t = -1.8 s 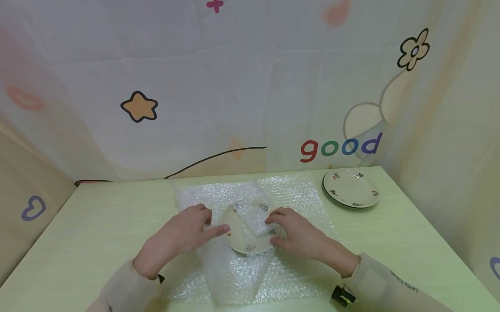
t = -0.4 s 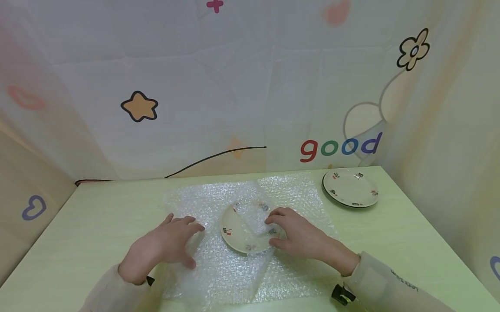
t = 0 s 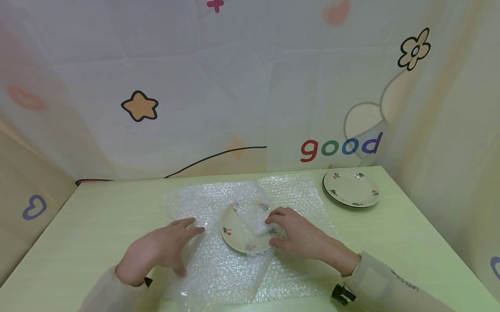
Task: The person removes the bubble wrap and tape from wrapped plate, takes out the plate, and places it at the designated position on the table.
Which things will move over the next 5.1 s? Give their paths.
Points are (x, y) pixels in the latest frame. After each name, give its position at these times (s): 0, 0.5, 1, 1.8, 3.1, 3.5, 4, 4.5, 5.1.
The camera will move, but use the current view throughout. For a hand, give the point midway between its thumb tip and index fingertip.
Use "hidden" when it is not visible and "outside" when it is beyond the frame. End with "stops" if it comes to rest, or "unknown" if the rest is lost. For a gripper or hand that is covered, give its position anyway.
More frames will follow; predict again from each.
left hand: (201, 246) (204, 238) (212, 235) (216, 235) unknown
right hand: (270, 229) (269, 227) (268, 221) (263, 220) (267, 217) (269, 212) (273, 208) (275, 213) (277, 221)

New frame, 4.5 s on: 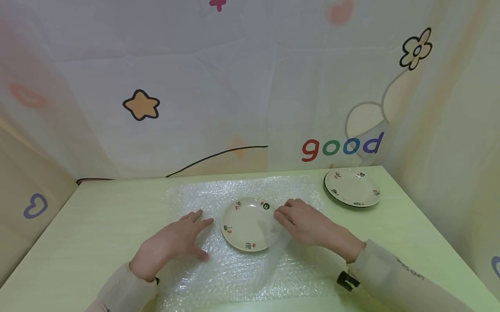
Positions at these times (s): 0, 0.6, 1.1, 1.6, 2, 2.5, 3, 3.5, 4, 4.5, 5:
right hand: (277, 213) (279, 221) (287, 220) (294, 225) (301, 231) (309, 240) (312, 245) (310, 244) (296, 229) (281, 212) (276, 210)

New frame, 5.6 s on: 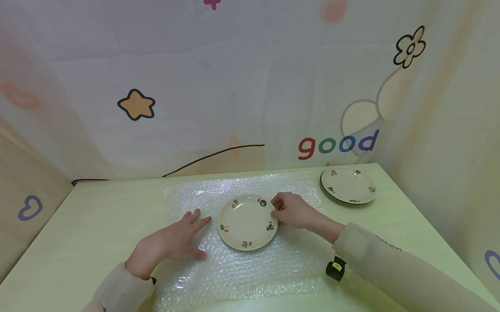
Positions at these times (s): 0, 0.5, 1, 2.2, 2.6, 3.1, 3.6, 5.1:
cream plate with printed motifs: (248, 223) (250, 221) (267, 210) (309, 189) (322, 187) (337, 182) (345, 180) (352, 183)
right hand: (273, 207) (276, 207) (289, 200) (330, 189) (342, 189) (356, 187) (364, 186) (371, 187)

